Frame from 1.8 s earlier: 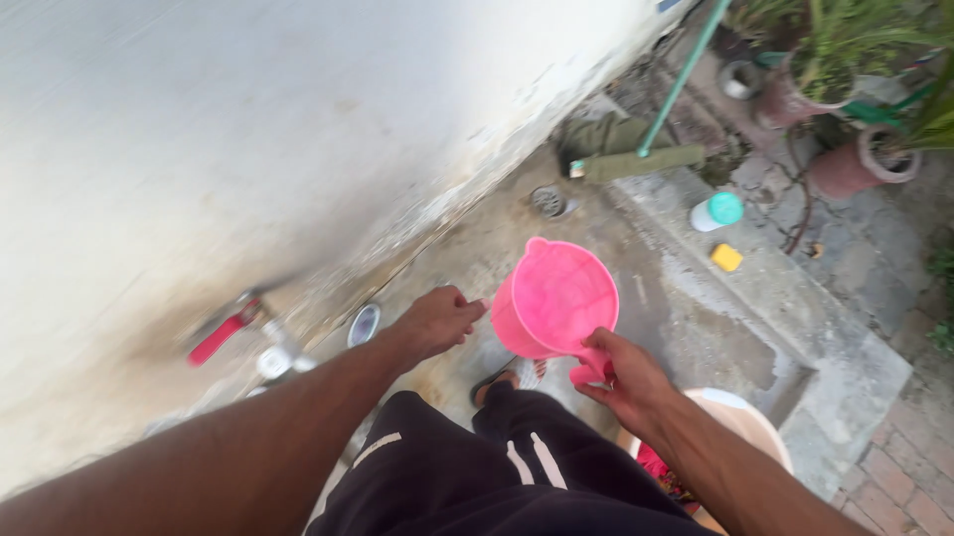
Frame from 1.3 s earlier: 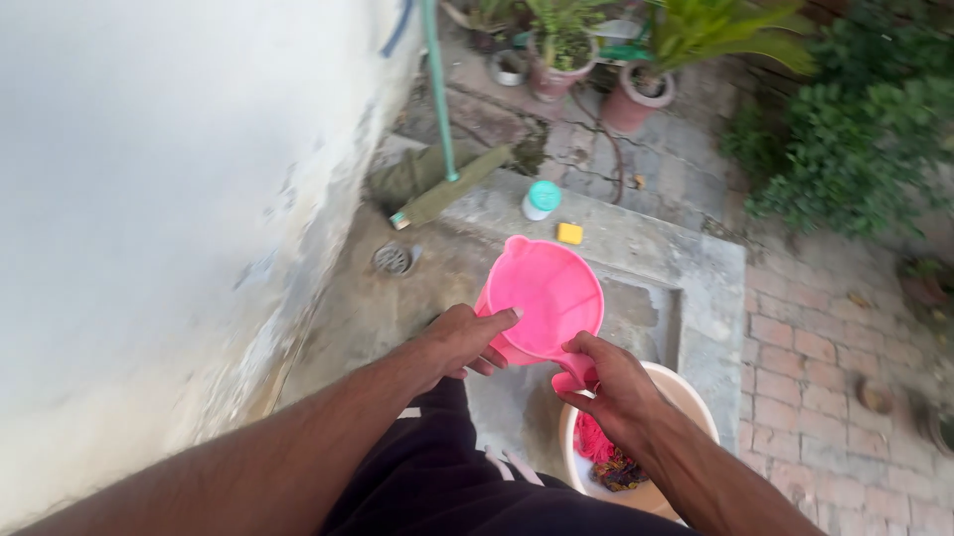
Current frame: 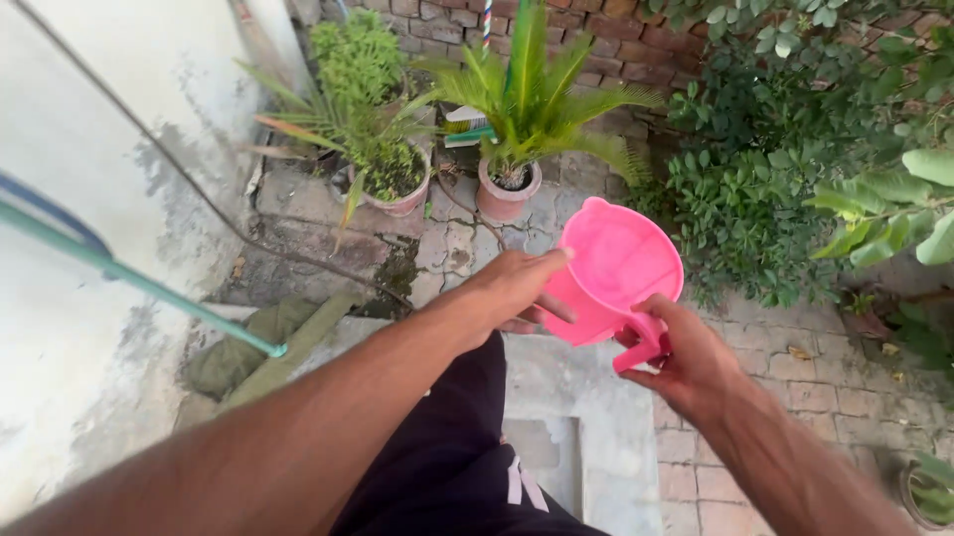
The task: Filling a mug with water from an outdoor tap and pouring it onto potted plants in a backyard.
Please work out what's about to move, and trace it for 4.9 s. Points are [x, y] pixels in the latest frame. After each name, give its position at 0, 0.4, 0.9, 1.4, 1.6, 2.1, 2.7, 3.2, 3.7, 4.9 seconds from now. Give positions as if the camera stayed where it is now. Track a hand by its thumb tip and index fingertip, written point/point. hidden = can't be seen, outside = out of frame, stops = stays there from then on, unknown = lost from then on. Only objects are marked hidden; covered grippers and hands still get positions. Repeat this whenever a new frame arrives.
pink plastic mug: [613, 272] [651, 145] [660, 74] [674, 62] [672, 65] [678, 56] [670, 45] [663, 64] [680, 38] outside
left hand: [569, 253]/[564, 277] [528, 186]/[526, 219] [529, 131]/[536, 167] [557, 185]/[569, 217] [560, 201]/[570, 227] [562, 217]/[567, 254] [568, 209]/[568, 249] [561, 204]/[564, 231] [551, 201]/[559, 231] outside/[641, 56]
right hand: [643, 306]/[637, 312] [669, 143]/[666, 154] [671, 50]/[670, 57] [676, 20]/[676, 36] [673, 19]/[675, 34] [674, 4]/[680, 17] [690, 4]/[688, 20] [688, 25]/[683, 43] outside outside/[647, 15]

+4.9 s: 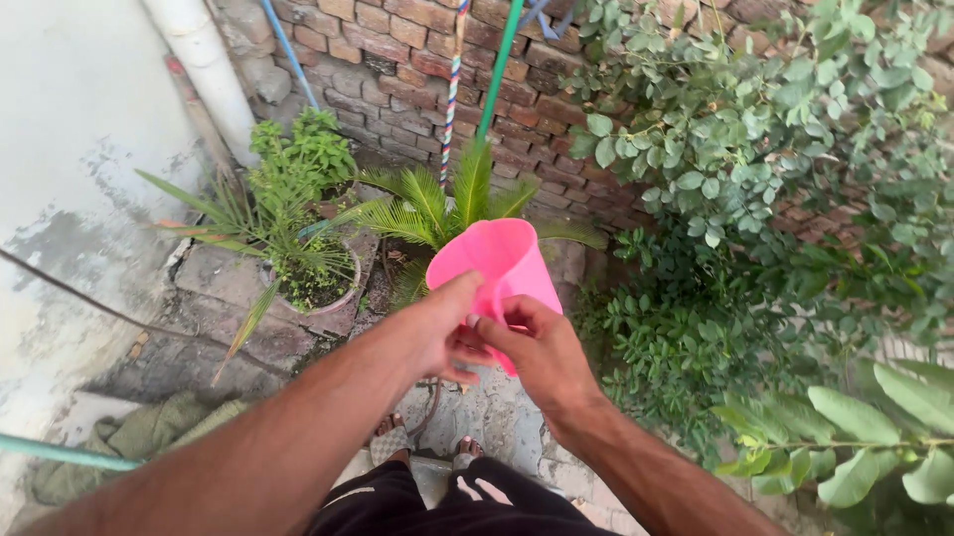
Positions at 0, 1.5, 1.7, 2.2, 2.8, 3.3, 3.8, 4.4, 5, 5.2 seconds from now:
pink plastic mug: [495, 275] [426, 177] [454, 119] [455, 75] [438, 99] [487, 63] [395, 130] [392, 258] [449, 438] [467, 439]
left hand: [481, 273]/[501, 321] [420, 202]/[422, 204] [438, 149]/[388, 118] [442, 91]/[411, 86] [419, 114]/[395, 114] [462, 88]/[425, 44] [382, 153]/[335, 140] [343, 267]/[339, 270] [406, 425]/[407, 381] [388, 522]/[349, 522]
right hand: [480, 320]/[479, 326] [501, 208]/[473, 219] [491, 185]/[474, 181] [490, 146]/[485, 139] [506, 123]/[493, 135] [496, 152]/[496, 146] [525, 125]/[520, 134] [489, 250]/[480, 230] [511, 408]/[486, 371] [504, 436]/[483, 385]

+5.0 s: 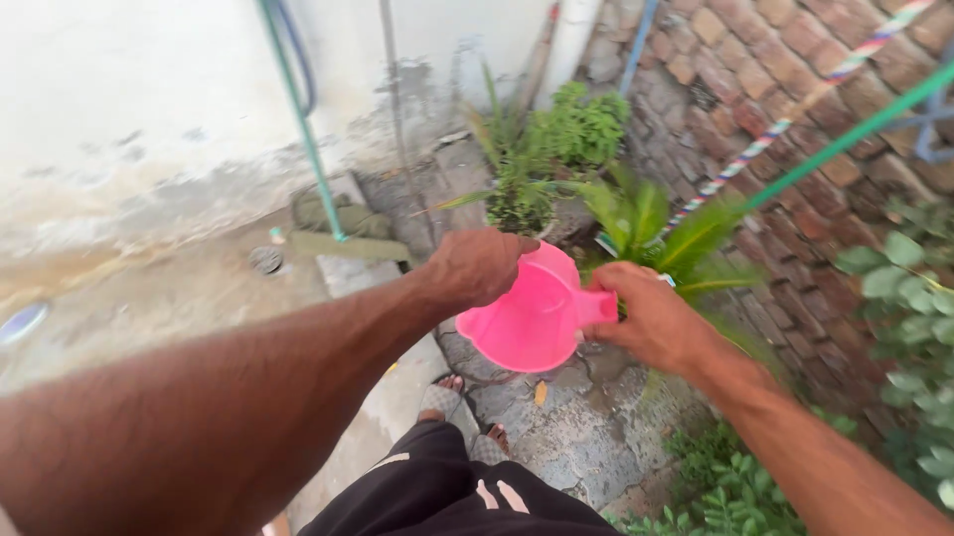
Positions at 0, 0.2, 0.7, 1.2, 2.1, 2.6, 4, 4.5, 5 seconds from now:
pink plastic mug: [526, 308] [532, 338] [462, 298] [271, 224] outside outside outside outside outside
left hand: [510, 267]/[534, 248] [444, 322]/[425, 302] [204, 522]/[217, 524] [60, 487]/[89, 490] outside outside outside outside outside
right hand: [586, 332]/[591, 294] [559, 358]/[575, 318] [436, 256]/[464, 257] [242, 191]/[266, 196] outside outside outside outside outside

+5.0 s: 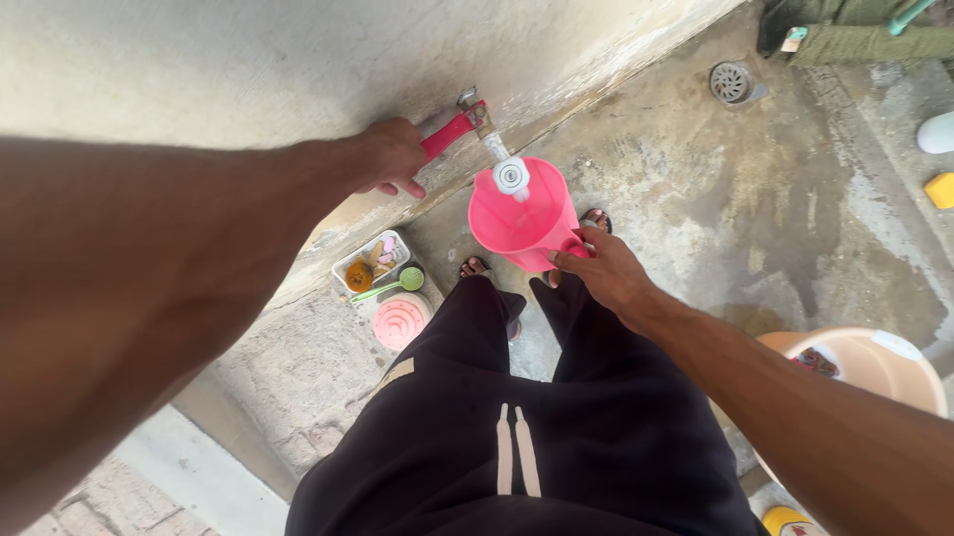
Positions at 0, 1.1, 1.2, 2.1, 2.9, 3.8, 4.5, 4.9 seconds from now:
pink plastic mug: [525, 216] [532, 192] [533, 187] [530, 198] [535, 203] [522, 213] stops
red tap lever handle: [444, 137] [476, 167] stops
left hand: [423, 160]/[426, 164] [437, 281]/[414, 299] [409, 302]/[407, 309] [351, 344]/[352, 351] [380, 373]/[375, 376] [372, 407]/[373, 407] [367, 409]/[370, 412] [368, 416]/[365, 416]
right hand: [550, 253]/[552, 245] [563, 221]/[568, 220] [563, 214]/[565, 215] [553, 225]/[558, 222] [556, 226]/[564, 225] [552, 229]/[551, 231] [551, 238]/[551, 237] [545, 222]/[548, 228]

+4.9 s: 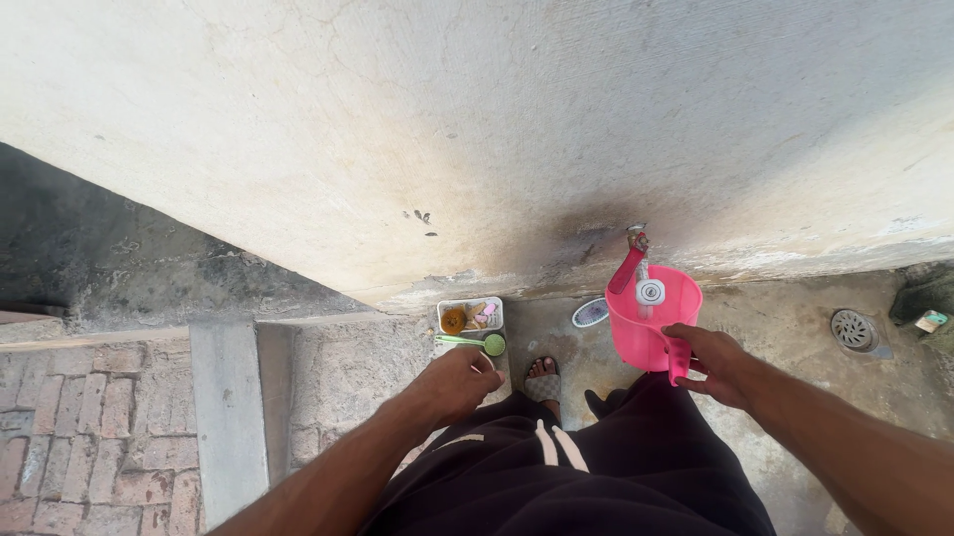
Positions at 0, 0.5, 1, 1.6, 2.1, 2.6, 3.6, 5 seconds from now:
pink plastic mug: [653, 317] [653, 313] [650, 311] [647, 320] [648, 322] [644, 309] [649, 304] [673, 341]
red tap lever handle: [626, 271] [626, 271] [626, 271] [626, 271] [626, 271] [628, 261] [634, 253] [611, 238]
left hand: [503, 378]/[490, 384] [506, 374]/[491, 381] [506, 372]/[494, 380] [512, 371]/[498, 381] [571, 316]/[562, 319] [629, 292]/[615, 254] [632, 284]/[619, 253] [639, 342]/[640, 312]
right hand: [667, 330]/[666, 338] [665, 326]/[662, 333] [666, 325]/[660, 332] [665, 322]/[662, 330] [664, 333]/[675, 349] [667, 329]/[664, 338] [671, 326]/[665, 333] [699, 360]/[700, 368]

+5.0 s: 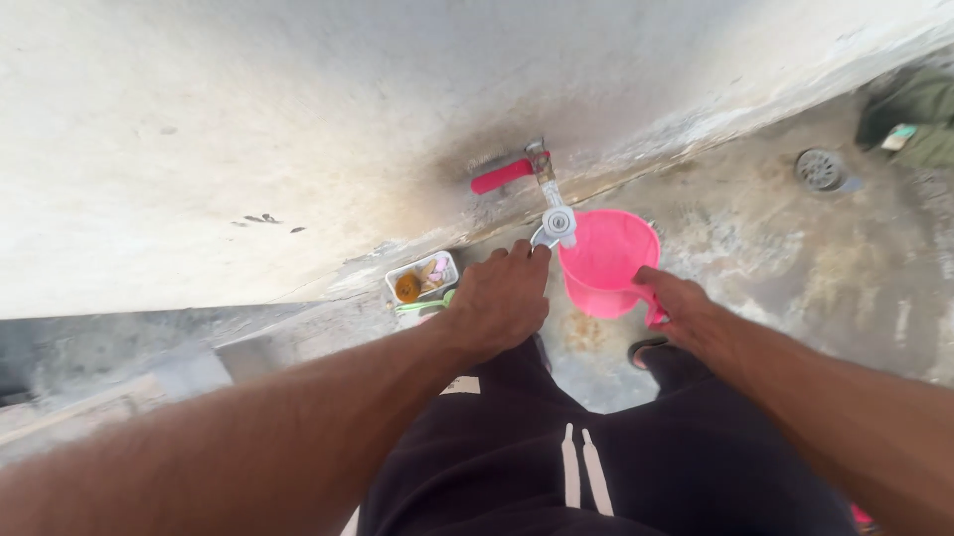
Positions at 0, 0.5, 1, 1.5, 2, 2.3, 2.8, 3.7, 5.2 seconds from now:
pink plastic mug: [608, 264] [864, 251] outside outside outside hidden hidden hidden hidden
left hand: [536, 304]/[533, 267] [815, 292]/[764, 282] outside outside outside unknown
right hand: [637, 278]/[642, 285] [890, 293]/[877, 301] outside outside unknown

